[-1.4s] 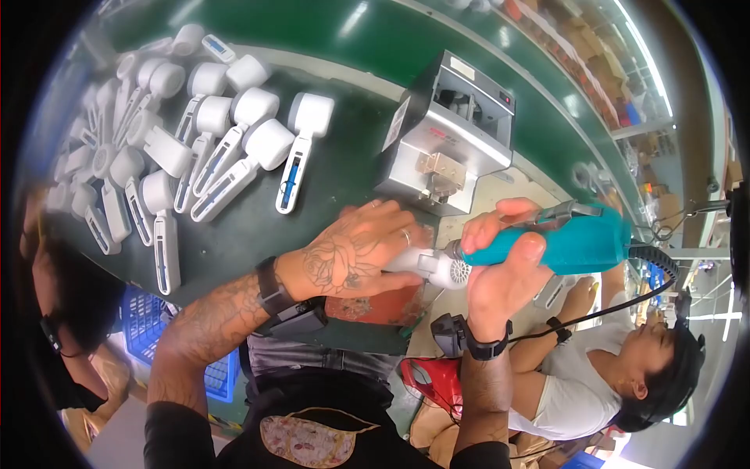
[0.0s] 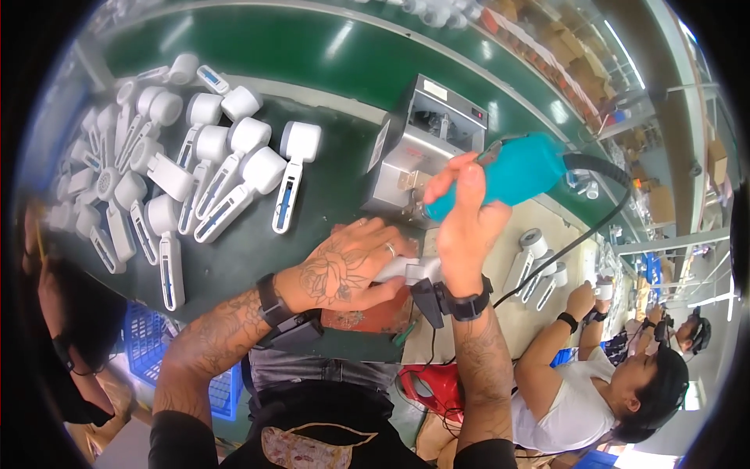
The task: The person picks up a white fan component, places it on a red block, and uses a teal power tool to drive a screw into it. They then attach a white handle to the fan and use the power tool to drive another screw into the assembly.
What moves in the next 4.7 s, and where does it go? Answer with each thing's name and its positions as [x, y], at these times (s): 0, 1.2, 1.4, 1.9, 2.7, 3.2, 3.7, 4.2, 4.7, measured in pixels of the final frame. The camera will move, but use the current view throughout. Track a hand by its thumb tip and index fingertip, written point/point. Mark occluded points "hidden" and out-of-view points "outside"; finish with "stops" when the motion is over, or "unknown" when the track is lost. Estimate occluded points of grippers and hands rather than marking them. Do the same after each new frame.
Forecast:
teal electric screwdriver: [502, 178] [519, 293] [526, 359] [531, 360] [541, 371] [562, 289] [509, 179] [519, 252] [509, 243]
white handheld fan: [410, 271] [414, 296] [372, 298] hidden hidden hidden hidden hidden hidden
white handheld fan: [524, 258] [524, 258] [524, 258] [524, 258] [514, 268] [418, 272] [406, 269] stops
left hand: [398, 284]/[406, 257] [395, 297]/[410, 277] [346, 313]/[353, 284] [181, 146]/[173, 112] [506, 277]/[505, 256] [403, 283]/[411, 252] [401, 288]/[411, 252] [401, 289]/[394, 261] [398, 284]/[406, 249]
right hand: [470, 164]/[453, 163] [516, 289]/[482, 264] [560, 392]/[541, 337] [507, 359]/[498, 331] [521, 384]/[512, 343] [561, 302]/[512, 244] [486, 170]/[463, 164] [504, 254]/[480, 219] [487, 239]/[467, 230]

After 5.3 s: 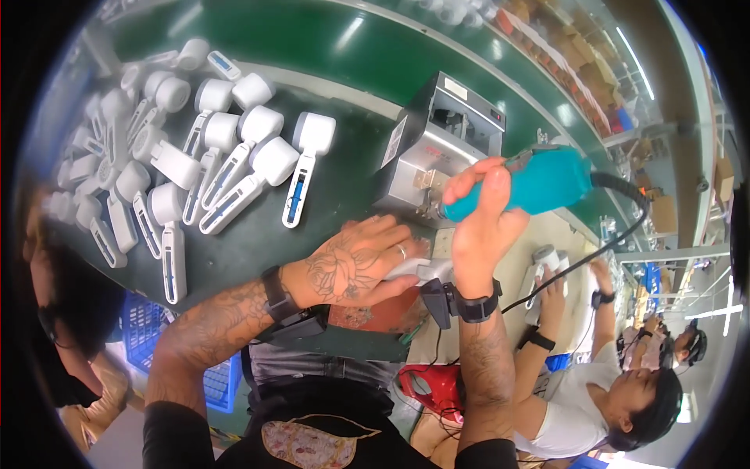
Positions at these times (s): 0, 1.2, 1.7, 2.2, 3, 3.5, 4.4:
teal electric screwdriver: [521, 188] [521, 283] [538, 367] [532, 378] [535, 343] [570, 313] [539, 254]
white handheld fan: [418, 271] [414, 291] [145, 110] [171, 123] stops
white handheld fan: hidden hidden [512, 255] [512, 255] [455, 286] [427, 281] [424, 274]
left hand: [406, 282]/[418, 252] [405, 298]/[423, 276] [140, 128]/[134, 108] [475, 265]/[467, 238] [442, 299]/[451, 280] [415, 288]/[419, 264] [414, 289]/[419, 263]
right hand: [498, 166]/[477, 167] [522, 284]/[491, 264] [545, 380]/[512, 334] [508, 399]/[498, 348] [517, 350]/[501, 310] [578, 333]/[530, 268] [531, 255]/[497, 221]

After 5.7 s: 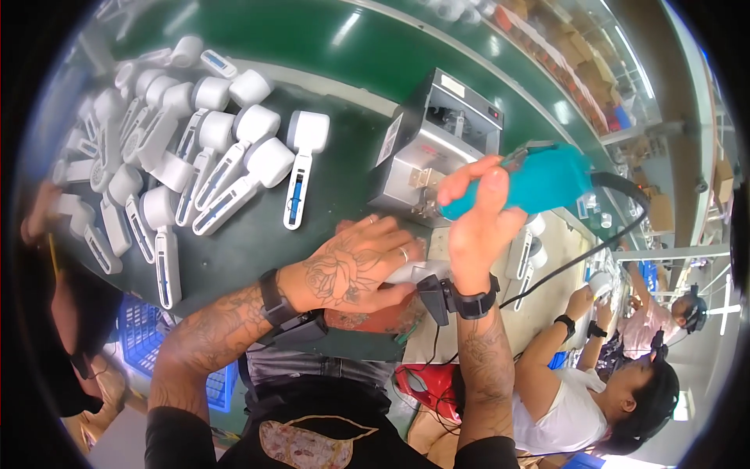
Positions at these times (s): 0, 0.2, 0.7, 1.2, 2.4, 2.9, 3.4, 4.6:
teal electric screwdriver: [519, 185] [539, 257] [518, 287] [528, 302] [538, 388] [530, 396] [538, 352] [547, 228]
white handheld fan: [416, 272] [418, 274] [412, 272] [410, 287] hidden hidden hidden hidden
white handheld fan: [528, 239] [528, 239] [528, 239] [528, 239] [528, 239] [514, 226] [443, 280] [414, 277]
left hand: [402, 286]/[414, 258] [402, 282]/[414, 257] [402, 284]/[412, 259] [402, 299]/[418, 277] [481, 255]/[483, 229] [518, 241]/[507, 223] [427, 291]/[435, 269] [404, 286]/[407, 260]
right hand: [494, 167]/[471, 163] [531, 247]/[495, 224] [496, 289]/[478, 261] [531, 307]/[500, 284] [506, 411]/[497, 361] [500, 418]/[493, 368] [533, 369]/[506, 319] [559, 229]/[505, 181]

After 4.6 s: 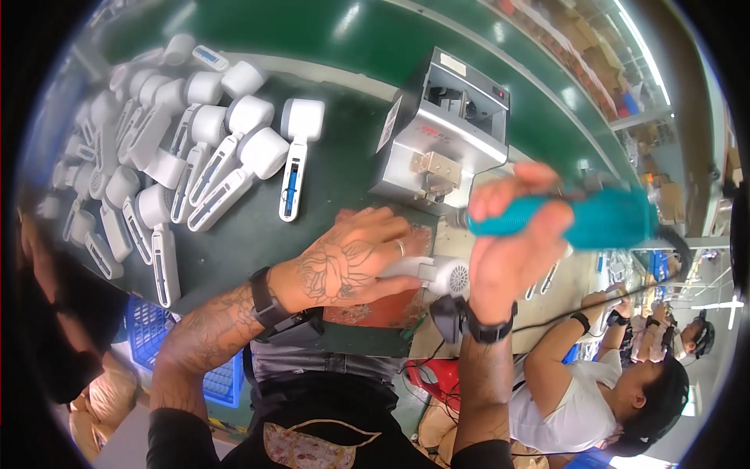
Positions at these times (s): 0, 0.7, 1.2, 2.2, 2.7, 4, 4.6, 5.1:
teal electric screwdriver: [562, 218] [547, 249] [536, 256] [526, 176] [536, 287] [545, 383] [542, 405] [550, 369]
white handheld fan: [420, 271] [420, 266] [418, 266] [414, 267] [415, 266] [68, 143] hidden hidden
white handheld fan: [539, 259] [539, 259] [539, 259] [539, 259] hidden hidden [539, 257] [478, 281]
left hand: [409, 280]/[412, 252] [410, 279]/[414, 254] [406, 281]/[412, 256] [400, 273]/[420, 241] [403, 273]/[409, 249] [98, 139]/[89, 128] [539, 270]/[526, 253] [458, 289]/[467, 268]
right hand: [576, 218]/[515, 166] [543, 250]/[505, 207] [520, 252]/[492, 224] [505, 160]/[481, 159] [522, 290]/[496, 247] [536, 398]/[509, 354] [522, 424]/[506, 372] [539, 389]/[513, 337]

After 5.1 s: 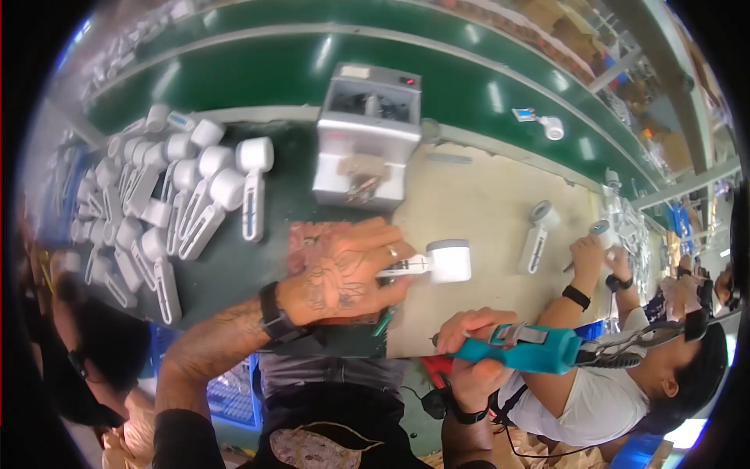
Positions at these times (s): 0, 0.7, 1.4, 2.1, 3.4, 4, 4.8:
teal electric screwdriver: [516, 348] [452, 272] [453, 264] [443, 128] [437, 202] [418, 132] [436, 253]
white handheld fan: [420, 264] [360, 279] [361, 280] [361, 268] [367, 261] stops
left hand: [408, 277]/[411, 255] [366, 294]/[369, 267] [360, 300]/[355, 277] [365, 282]/[368, 251] [364, 276]/[365, 235] [362, 278]/[365, 241] [355, 272]/[363, 250]
right hand: [494, 371]/[472, 318] [452, 295]/[416, 230] [434, 285]/[406, 221] [410, 117]/[393, 118] [396, 206]/[397, 207] [377, 119]/[375, 126] [399, 259]/[404, 233]

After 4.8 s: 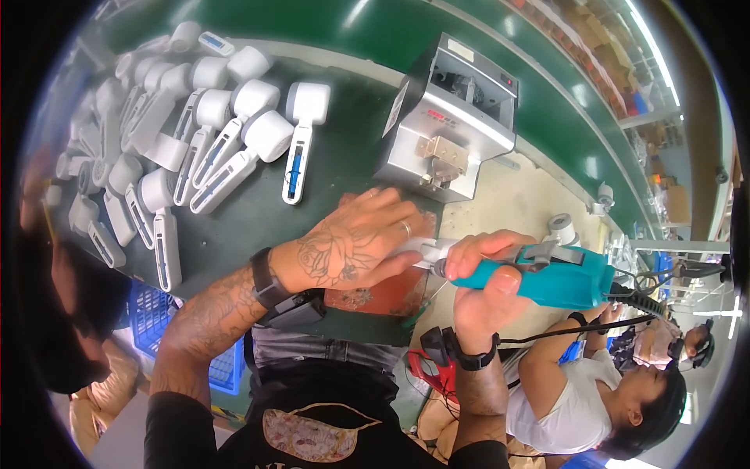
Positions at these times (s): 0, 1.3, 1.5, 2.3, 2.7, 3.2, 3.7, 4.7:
teal electric screwdriver: [533, 276] [546, 378] [536, 379] [555, 362] [564, 314] [575, 161] [545, 177] [537, 228]
white handheld fan: [422, 251] [139, 96] [159, 91] stops
white handheld fan: [560, 231] [560, 231] [560, 231] [509, 259] [428, 266] [422, 259] [420, 253] [423, 252]
left hand: [407, 259]/[419, 237] [126, 118]/[115, 96] [319, 132]/[327, 85] [500, 269]/[508, 245] [413, 274]/[430, 249] [417, 269]/[417, 239] stops
right hand: [506, 277]/[493, 242] [525, 399]/[505, 346] [503, 401]/[493, 341] [545, 380]/[530, 318] [570, 338]/[518, 261] [571, 143]/[518, 116] [522, 170]/[488, 155] [516, 224]/[488, 206]

